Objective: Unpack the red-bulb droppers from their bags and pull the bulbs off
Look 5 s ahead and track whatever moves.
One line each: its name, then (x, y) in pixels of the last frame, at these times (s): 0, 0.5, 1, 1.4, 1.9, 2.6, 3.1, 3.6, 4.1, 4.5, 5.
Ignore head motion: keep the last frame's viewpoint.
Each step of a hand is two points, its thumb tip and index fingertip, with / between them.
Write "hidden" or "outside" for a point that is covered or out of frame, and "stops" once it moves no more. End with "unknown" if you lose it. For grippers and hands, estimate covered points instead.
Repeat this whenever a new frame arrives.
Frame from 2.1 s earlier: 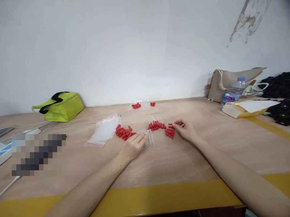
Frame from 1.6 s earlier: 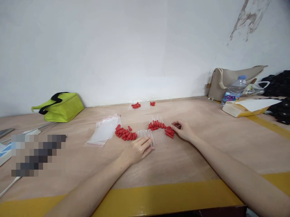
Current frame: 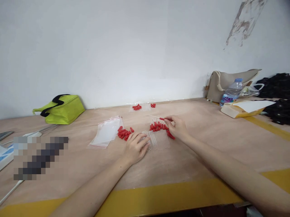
red rubber bulb: (163, 119) (157, 141) (157, 148) (171, 126) (172, 125) hidden hidden hidden hidden hidden hidden
clear glass dropper tube: (155, 117) (148, 142) (152, 148) (147, 136) (156, 135) (160, 139) hidden hidden hidden hidden hidden
red rubber bulb: hidden hidden hidden hidden hidden hidden hidden (157, 123) (164, 134) (159, 143) (159, 146)
clear glass dropper tube: hidden hidden hidden hidden hidden hidden hidden hidden (155, 134) (152, 144) (153, 146)
left hand: (147, 144)/(151, 138) (147, 142)/(149, 140) (147, 145)/(150, 146) (141, 142)/(146, 136) (155, 138)/(158, 139) (167, 154)/(163, 143) (163, 150)/(162, 143) (146, 144)/(149, 139) (147, 141)/(149, 132) (152, 145)/(154, 143) (149, 145)/(151, 146)
right hand: (166, 121)/(164, 121) (160, 142)/(157, 140) (159, 147)/(160, 150) (172, 128)/(169, 126) (174, 126)/(173, 126) (172, 127)/(172, 128) (167, 126)/(166, 126) (155, 122)/(157, 124) (164, 134)/(162, 135) (161, 143)/(158, 141) (164, 145)/(162, 147)

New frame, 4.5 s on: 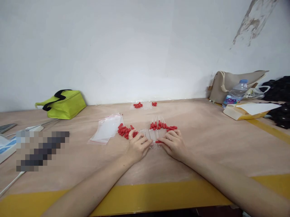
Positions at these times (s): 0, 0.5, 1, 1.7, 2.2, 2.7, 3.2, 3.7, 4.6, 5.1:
red rubber bulb: (159, 142) (158, 145) (175, 120) (172, 124) hidden hidden hidden hidden hidden hidden
clear glass dropper tube: (152, 143) (153, 145) (149, 130) (156, 138) hidden hidden hidden hidden hidden hidden
red rubber bulb: hidden hidden hidden hidden hidden (152, 124) (149, 138) (150, 143) (126, 121) (126, 125)
clear glass dropper tube: hidden hidden hidden hidden hidden hidden (158, 137) (157, 143) (161, 131) (159, 137)
left hand: (151, 143)/(153, 142) (149, 144)/(150, 144) (144, 136)/(150, 131) (162, 146)/(160, 138) (153, 128)/(152, 127) (151, 124)/(150, 127) (144, 139)/(145, 139) (150, 147)/(152, 141) (125, 123)/(126, 120) (129, 123)/(128, 125)
right hand: (161, 142)/(158, 140) (163, 144)/(161, 145) (177, 122)/(174, 118) (175, 123)/(175, 124) (177, 121)/(176, 123) (178, 120)/(177, 122) (163, 138)/(160, 129) (159, 144)/(157, 143) (166, 133)/(163, 132) (158, 147)/(158, 137)

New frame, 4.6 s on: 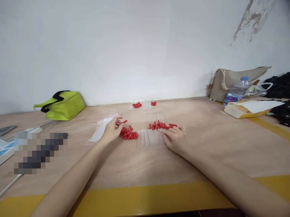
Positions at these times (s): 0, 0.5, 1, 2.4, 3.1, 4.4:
clear glass dropper tube: (160, 131) (157, 137) hidden hidden hidden hidden
red rubber bulb: hidden hidden hidden (147, 144) (138, 140) hidden
clear glass dropper tube: hidden hidden hidden (155, 144) (161, 136) (159, 139)
left hand: (124, 124)/(125, 120) (128, 124)/(127, 125) (132, 120)/(131, 122) (148, 146)/(149, 142) (137, 142)/(140, 141) (128, 117)/(127, 119)
right hand: (165, 133)/(162, 132) (156, 147)/(157, 137) (160, 137)/(160, 134) (157, 145)/(154, 143) (166, 138)/(163, 137) (161, 139)/(161, 133)

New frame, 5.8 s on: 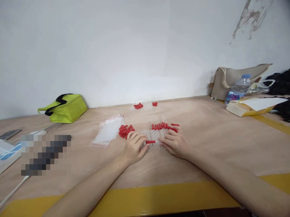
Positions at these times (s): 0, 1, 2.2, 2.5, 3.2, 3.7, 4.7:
red rubber bulb: (150, 142) (153, 148) (124, 126) hidden hidden hidden hidden
clear glass dropper tube: (159, 141) (159, 148) (163, 137) hidden hidden hidden hidden
red rubber bulb: hidden hidden hidden hidden (153, 126) (145, 140) (151, 150)
clear glass dropper tube: hidden hidden hidden hidden hidden (157, 138) (159, 150)
left hand: (149, 144)/(149, 141) (150, 148)/(151, 149) (128, 124)/(126, 125) (129, 121)/(129, 122) (152, 122)/(148, 125) (144, 141)/(143, 141) (149, 149)/(149, 150)
right hand: (162, 143)/(159, 140) (164, 149)/(164, 149) (164, 139)/(165, 135) (164, 137)/(166, 133) (176, 125)/(175, 124) (163, 141)/(161, 129) (163, 150)/(163, 150)

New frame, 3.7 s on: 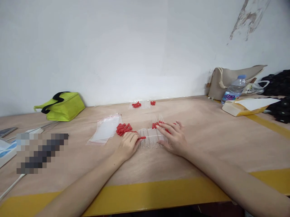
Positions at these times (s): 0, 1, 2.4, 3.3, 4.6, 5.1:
red rubber bulb: (142, 138) (148, 148) (144, 130) (118, 125) hidden hidden
clear glass dropper tube: (153, 136) (155, 148) (168, 122) (157, 137) hidden hidden
red rubber bulb: hidden hidden hidden hidden (144, 129) (146, 140)
clear glass dropper tube: hidden hidden hidden hidden (156, 127) (154, 141)
left hand: (141, 139)/(140, 140) (146, 147)/(145, 148) (146, 133)/(146, 132) (124, 123)/(122, 125) (141, 131)/(142, 131) (144, 143)/(147, 138)
right hand: (159, 139)/(157, 128) (159, 148)/(159, 149) (173, 123)/(171, 123) (156, 146)/(156, 137) (162, 133)/(163, 120) (156, 142)/(155, 141)

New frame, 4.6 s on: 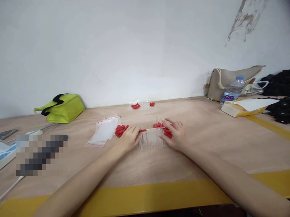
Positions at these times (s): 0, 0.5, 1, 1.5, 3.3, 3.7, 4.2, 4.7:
red rubber bulb: (143, 131) (144, 142) (147, 147) (133, 139) hidden hidden hidden hidden
clear glass dropper tube: (155, 128) (152, 143) (153, 147) (164, 133) hidden hidden hidden hidden
red rubber bulb: hidden hidden hidden hidden (153, 126) (144, 127) (143, 141) (145, 147)
clear glass dropper tube: hidden hidden hidden hidden hidden (153, 123) (151, 141) (153, 147)
left hand: (140, 133)/(141, 133) (142, 145)/(145, 139) (145, 148)/(145, 147) (132, 140)/(134, 138) (157, 126)/(152, 128) (143, 128)/(143, 129) (140, 142)/(143, 135) (143, 147)/(142, 148)
right hand: (161, 135)/(162, 122) (155, 144)/(154, 142) (157, 147)/(158, 149) (166, 135)/(164, 136) (169, 126)/(170, 127) (166, 132)/(172, 117) (158, 141)/(155, 140) (159, 146)/(160, 147)

